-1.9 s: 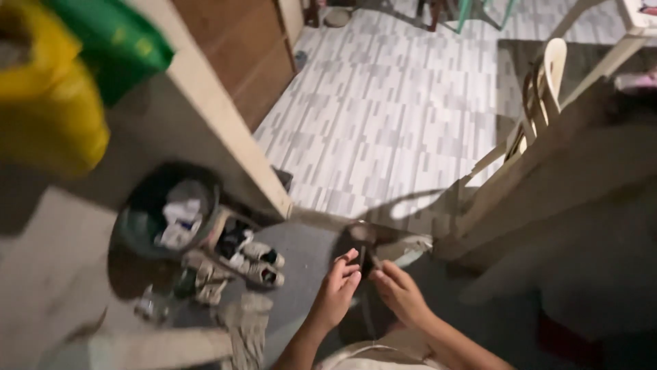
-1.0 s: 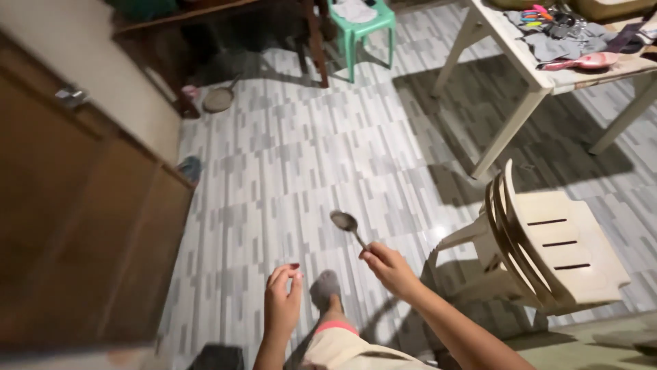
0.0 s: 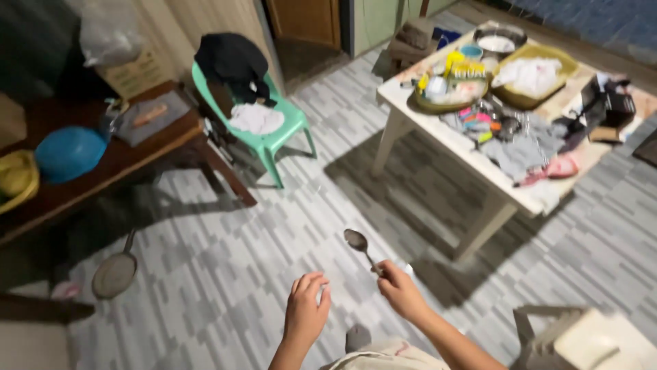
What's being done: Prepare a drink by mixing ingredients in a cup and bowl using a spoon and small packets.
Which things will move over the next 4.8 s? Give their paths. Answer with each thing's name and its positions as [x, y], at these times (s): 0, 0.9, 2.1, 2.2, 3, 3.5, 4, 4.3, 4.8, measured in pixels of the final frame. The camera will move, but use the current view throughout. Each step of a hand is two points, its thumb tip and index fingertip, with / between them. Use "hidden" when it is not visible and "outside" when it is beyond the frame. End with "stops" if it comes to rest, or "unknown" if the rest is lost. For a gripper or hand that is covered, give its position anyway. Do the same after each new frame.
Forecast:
metal spoon: [365, 254] [343, 74] [444, 24] [453, 25] [471, 32] [473, 33] [473, 30] [473, 22] [480, 12]
mug with blue interior: [470, 54] [470, 54] [470, 54] [470, 54] [473, 51] [469, 45] [464, 49] [467, 47] [471, 38]
left hand: [328, 287]/[326, 279] [315, 55]/[317, 53] [433, 11]/[435, 13] [444, 20]/[450, 21] [468, 43]/[469, 47] [462, 39]/[467, 43] [461, 42]/[458, 48] [465, 41]/[462, 46] [468, 32]/[465, 37]
right hand: [381, 278]/[376, 269] [342, 85]/[343, 86] [434, 23]/[436, 26] [445, 26]/[447, 29] [465, 32]/[467, 34] [464, 31]/[467, 34] [464, 29]/[470, 30] [465, 22]/[470, 23] [472, 11]/[477, 13]

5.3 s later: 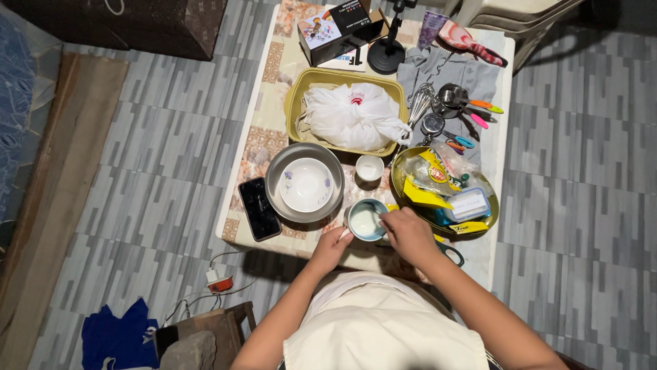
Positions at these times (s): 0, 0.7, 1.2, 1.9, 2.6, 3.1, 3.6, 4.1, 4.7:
metal spoon: [379, 219] [372, 223] [380, 218] [370, 220] [365, 236] [382, 222] [376, 224] [369, 229] [365, 215]
right hand: [384, 230]/[381, 223] [379, 232]/[377, 225] [387, 229]/[383, 221] [380, 230]/[375, 223] [375, 241]/[373, 237] [392, 219]/[388, 220] [393, 230]/[389, 224] [377, 237]/[376, 232] [376, 233]/[369, 222]

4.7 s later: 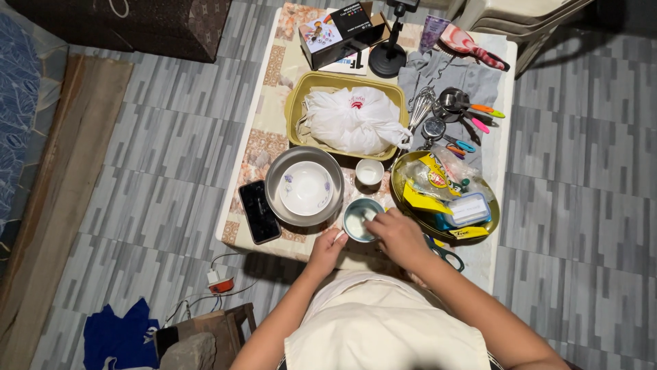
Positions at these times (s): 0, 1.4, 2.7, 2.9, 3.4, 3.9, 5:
metal spoon: [364, 220] [374, 226] [376, 231] [361, 226] [362, 219] [370, 214] [359, 215]
right hand: [375, 238]/[368, 227] [377, 233]/[378, 228] [380, 240]/[380, 234] [372, 241]/[365, 232] [372, 234]/[364, 227] [378, 232]/[372, 224] [366, 230]/[363, 225]

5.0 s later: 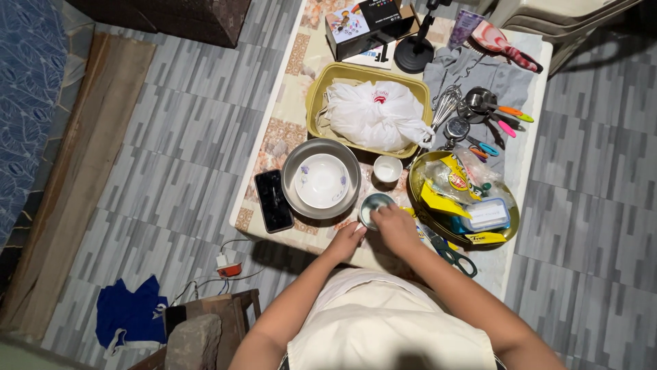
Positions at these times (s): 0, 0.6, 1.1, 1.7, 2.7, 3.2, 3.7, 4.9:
metal spoon: [374, 209] [388, 215] [382, 215] [382, 212] [373, 218] [375, 211] [385, 210] [381, 207]
right hand: [380, 224]/[377, 219] [401, 214]/[399, 215] [392, 230]/[381, 221] [395, 230]/[389, 228] [383, 229]/[381, 223] [382, 225]/[379, 217] [392, 213]/[392, 213] [381, 203]/[385, 203]

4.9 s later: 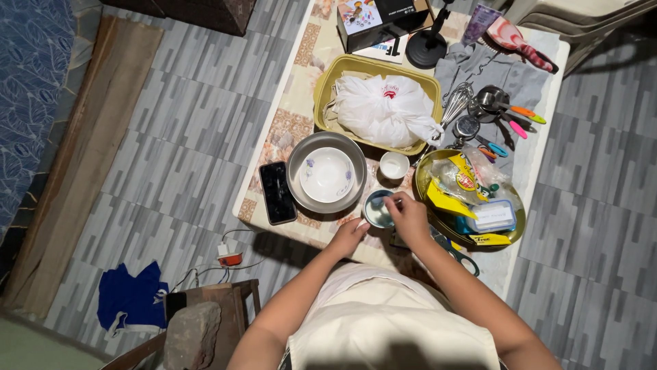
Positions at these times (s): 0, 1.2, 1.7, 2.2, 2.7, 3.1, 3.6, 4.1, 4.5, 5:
metal spoon: [387, 203] [385, 210] [396, 209] [395, 208] [394, 205] [393, 205] [394, 205] [396, 206] [398, 212] [387, 212]
left hand: [369, 225]/[367, 231] [374, 227]/[375, 232] [382, 241]/[380, 241] stops
right hand: [387, 199]/[391, 200] [391, 224]/[386, 214] [403, 212]/[404, 211] [400, 207]/[402, 208] [396, 195]/[399, 198] [395, 198]/[396, 200] [395, 198]/[401, 199] [398, 202]/[401, 201] [401, 209]/[404, 207] [396, 222]/[391, 213]

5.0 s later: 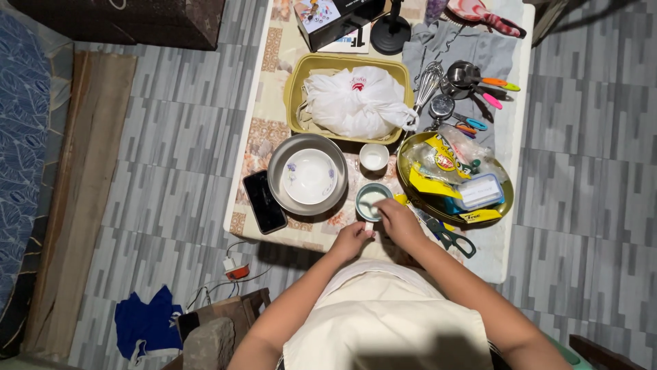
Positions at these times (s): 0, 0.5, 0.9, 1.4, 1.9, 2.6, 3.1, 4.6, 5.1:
metal spoon: [372, 205] [365, 196] [368, 199] [366, 198] [379, 201] [373, 195] [375, 193] [383, 197] [370, 210]
left hand: [373, 232]/[374, 232] [350, 221]/[344, 212] [381, 239]/[379, 235] [389, 228]/[389, 226] [372, 251]/[368, 252] [352, 247]/[351, 248] [351, 249]/[350, 249] [360, 221]/[356, 221] [359, 221]/[356, 221]
right hand: [381, 214]/[376, 206] [377, 206]/[369, 197] [380, 204]/[371, 196] [378, 205]/[367, 195] [394, 197]/[390, 194] [383, 209]/[377, 204] [386, 206]/[378, 197] [404, 200]/[398, 192] [379, 218]/[374, 213]

